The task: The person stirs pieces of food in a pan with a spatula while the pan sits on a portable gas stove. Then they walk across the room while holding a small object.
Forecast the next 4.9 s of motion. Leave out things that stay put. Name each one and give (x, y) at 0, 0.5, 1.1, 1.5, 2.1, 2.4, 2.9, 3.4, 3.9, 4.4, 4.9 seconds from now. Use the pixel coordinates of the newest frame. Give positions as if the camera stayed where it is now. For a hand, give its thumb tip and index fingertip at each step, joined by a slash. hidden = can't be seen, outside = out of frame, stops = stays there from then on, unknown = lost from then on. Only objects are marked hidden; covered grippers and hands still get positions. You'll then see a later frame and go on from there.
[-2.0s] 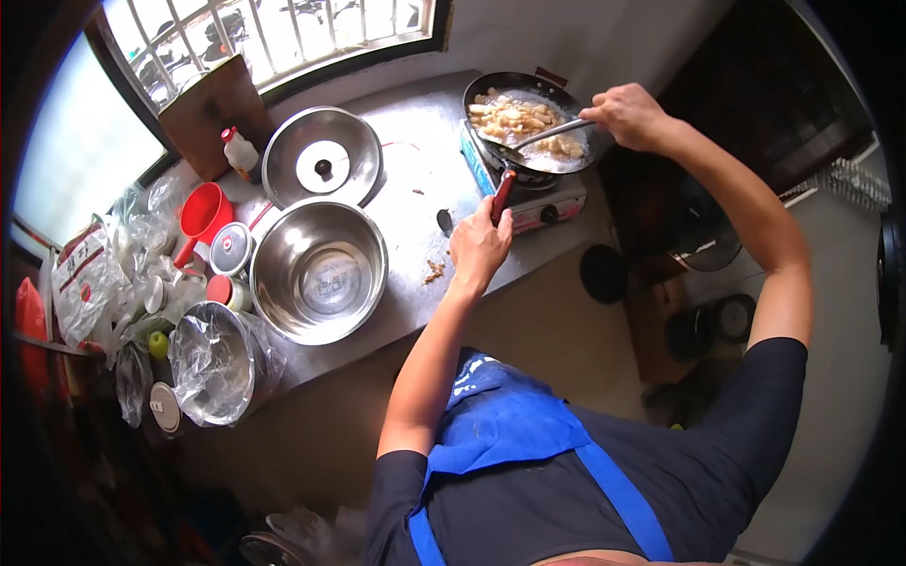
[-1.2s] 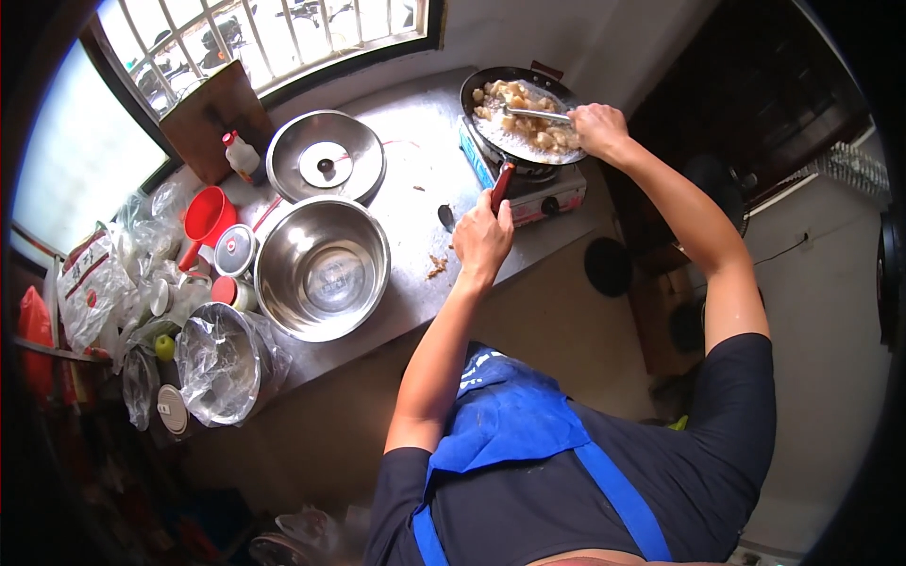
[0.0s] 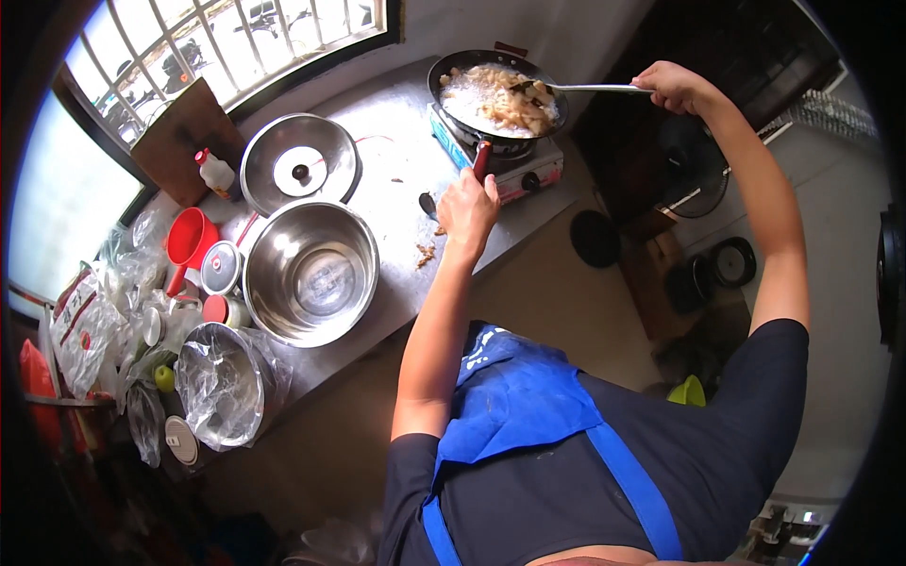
long metal spatula: (587, 88) (586, 96) (549, 124) (533, 124) (545, 127) (558, 114) (534, 99) (476, 85) (506, 73) (535, 98) (568, 95)
right hand: (638, 79)/(640, 93) (646, 78)/(641, 86) (592, 134)/(587, 131) (562, 140)/(561, 139) (585, 142)/(574, 142) (610, 122)/(606, 124) (596, 80)/(575, 71) (513, 74)/(511, 78) (545, 73)/(539, 71) (569, 108)/(560, 109) (622, 107)/(614, 110)

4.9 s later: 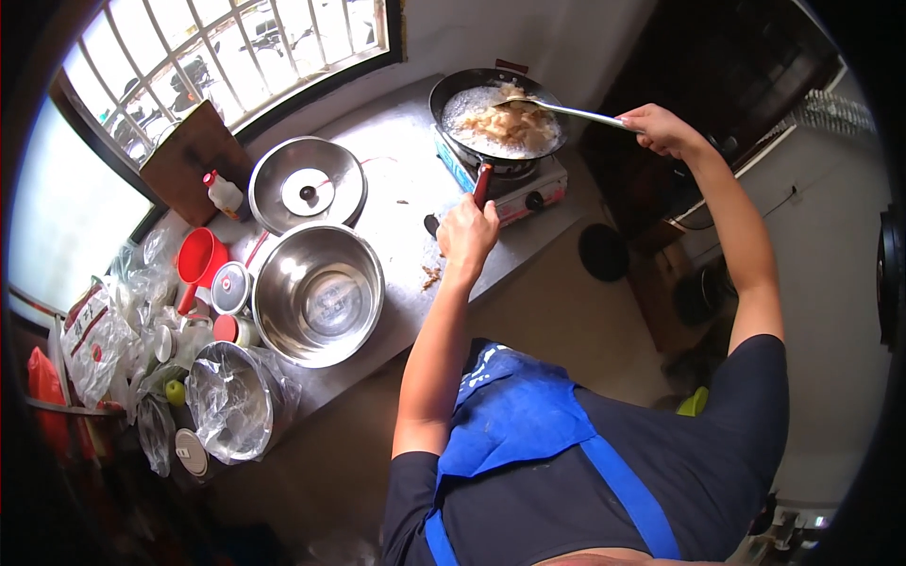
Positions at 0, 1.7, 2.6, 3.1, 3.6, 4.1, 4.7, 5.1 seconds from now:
long metal spatula: (569, 112) (551, 142) (539, 111) (536, 124) (528, 130) (525, 131) (554, 105) (542, 108)
right hand: (623, 122)/(616, 125) (588, 154)/(584, 166) (565, 121)/(560, 113) (571, 133)/(559, 131) (558, 141)/(547, 137) (553, 143)/(550, 140) (583, 123)/(577, 124) (566, 127)/(559, 132)

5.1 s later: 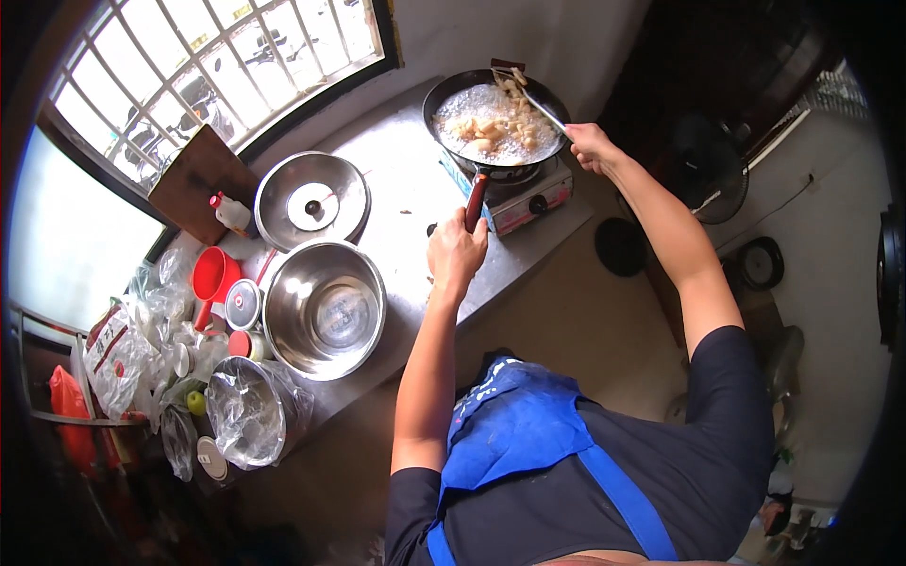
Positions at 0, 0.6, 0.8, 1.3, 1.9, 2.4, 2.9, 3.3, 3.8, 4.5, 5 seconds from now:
long metal spatula: (541, 109) (523, 120) (554, 106) (574, 126) (555, 153) (533, 148) (543, 141) (578, 112) (544, 131) (510, 154) (501, 157)
left hand: (483, 220)/(468, 219) (482, 220)/(467, 222) (486, 218)/(470, 219) (487, 219)/(465, 227) (486, 222)/(469, 229) (485, 220)/(468, 226) (486, 218)/(468, 224) (488, 207)/(485, 222) (484, 210)/(483, 209) stops
right hand: (567, 127)/(561, 132) (561, 132)/(552, 135) (604, 114)/(594, 114) (625, 102)/(616, 103) (600, 160)/(594, 158) (565, 171)/(568, 173) (577, 158)/(569, 159) (637, 101)/(625, 104) (597, 109)/(588, 116) (540, 173)/(539, 177) (521, 184)/(520, 196)

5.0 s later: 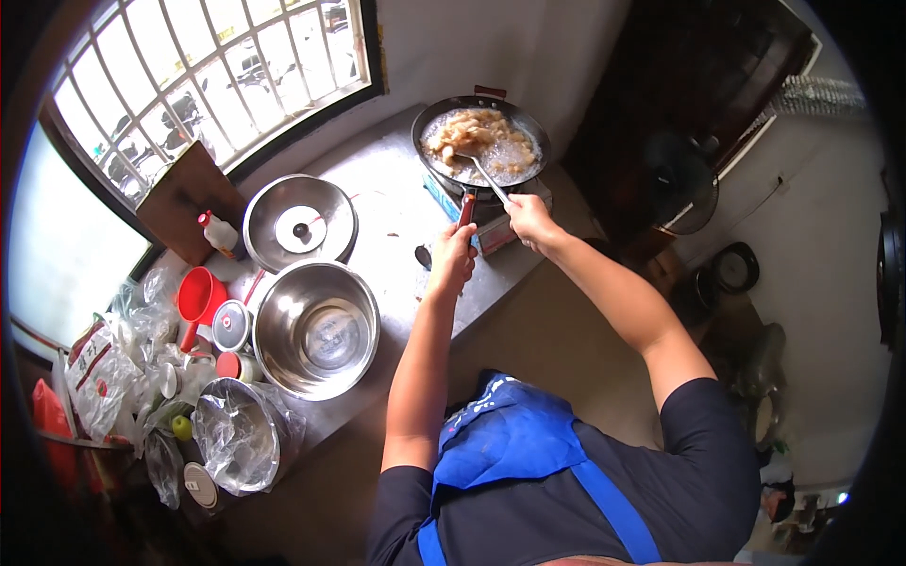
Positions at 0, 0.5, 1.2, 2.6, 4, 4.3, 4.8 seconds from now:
long metal spatula: (487, 177) (503, 187) (529, 172) (528, 178) (536, 149) stops
left hand: (473, 227)/(472, 227) (451, 238)/(460, 243) (413, 373)/(420, 372) (411, 377)/(420, 376) (473, 241)/(455, 224) stops
right hand: (506, 202)/(505, 213) (534, 213)/(522, 214) (572, 195)/(545, 191) (559, 224)/(561, 210) (563, 156)/(553, 158) (551, 158)/(543, 158) (570, 169)/(563, 154)

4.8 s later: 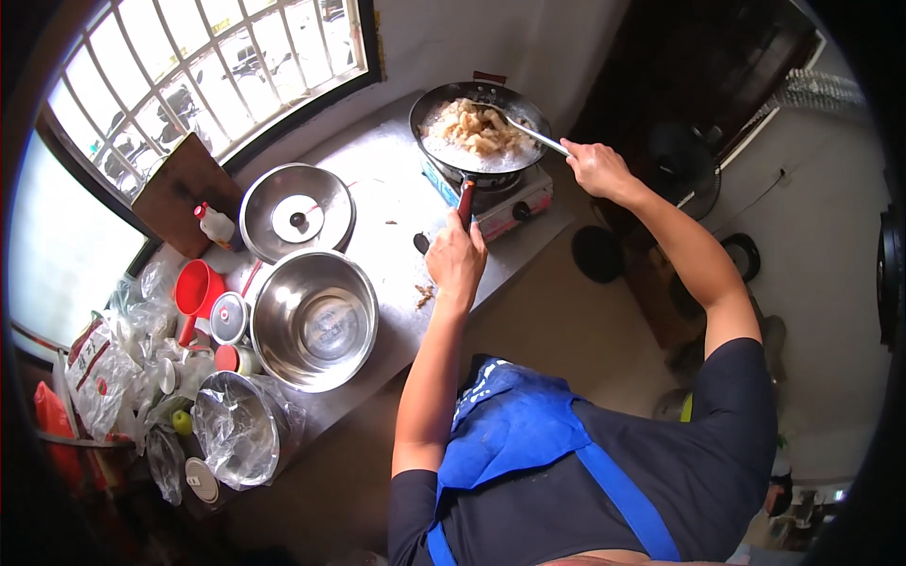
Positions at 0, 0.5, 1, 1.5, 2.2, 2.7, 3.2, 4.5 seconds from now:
long metal spatula: (532, 134) (559, 135) (541, 155) (533, 112) (552, 134) (525, 153) (526, 156) (543, 140)
left hand: (476, 225)/(457, 215) (475, 224)/(459, 220) (475, 224)/(460, 219) (471, 219)/(458, 227) (468, 231)/(460, 223) (460, 235)/(453, 227) (468, 235)/(456, 218) (428, 368)/(424, 368)
right hand: (571, 156)/(564, 141) (584, 152)/(579, 142) (558, 165)/(551, 168) (579, 120)/(575, 114) (597, 120)/(583, 114) (570, 164)/(571, 166) (561, 177)/(556, 168) (584, 159)/(573, 157)

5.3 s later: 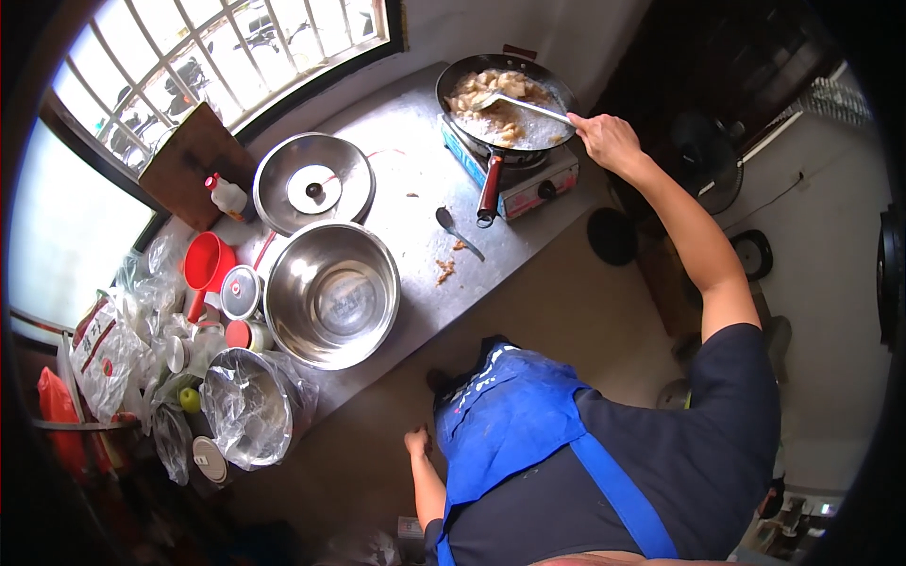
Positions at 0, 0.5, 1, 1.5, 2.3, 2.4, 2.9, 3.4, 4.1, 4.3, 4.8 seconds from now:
long metal spatula: (532, 108) (574, 101) (505, 103) (500, 94) (578, 120) (588, 123) (561, 124) (550, 137) (556, 160) (539, 157) (548, 151)
left hand: (424, 421)/(428, 427) (439, 445)/(440, 450) (437, 437)/(442, 442) (436, 443)/(441, 447) (434, 442)/(437, 447) (430, 438)/(434, 443) (417, 443)/(420, 442) (429, 380)/(427, 380) (499, 210)/(478, 187) (495, 208)/(479, 188) (503, 210)/(483, 185)
right hand: (580, 127)/(570, 117) (632, 116)/(625, 102) (567, 97)/(550, 90) (538, 100)/(543, 101) (627, 142)/(622, 131) (642, 150)/(635, 139) (605, 150)/(600, 143) (590, 169)/(581, 173) (586, 199)/(582, 186) (554, 190)/(553, 183) (574, 186)/(578, 170)

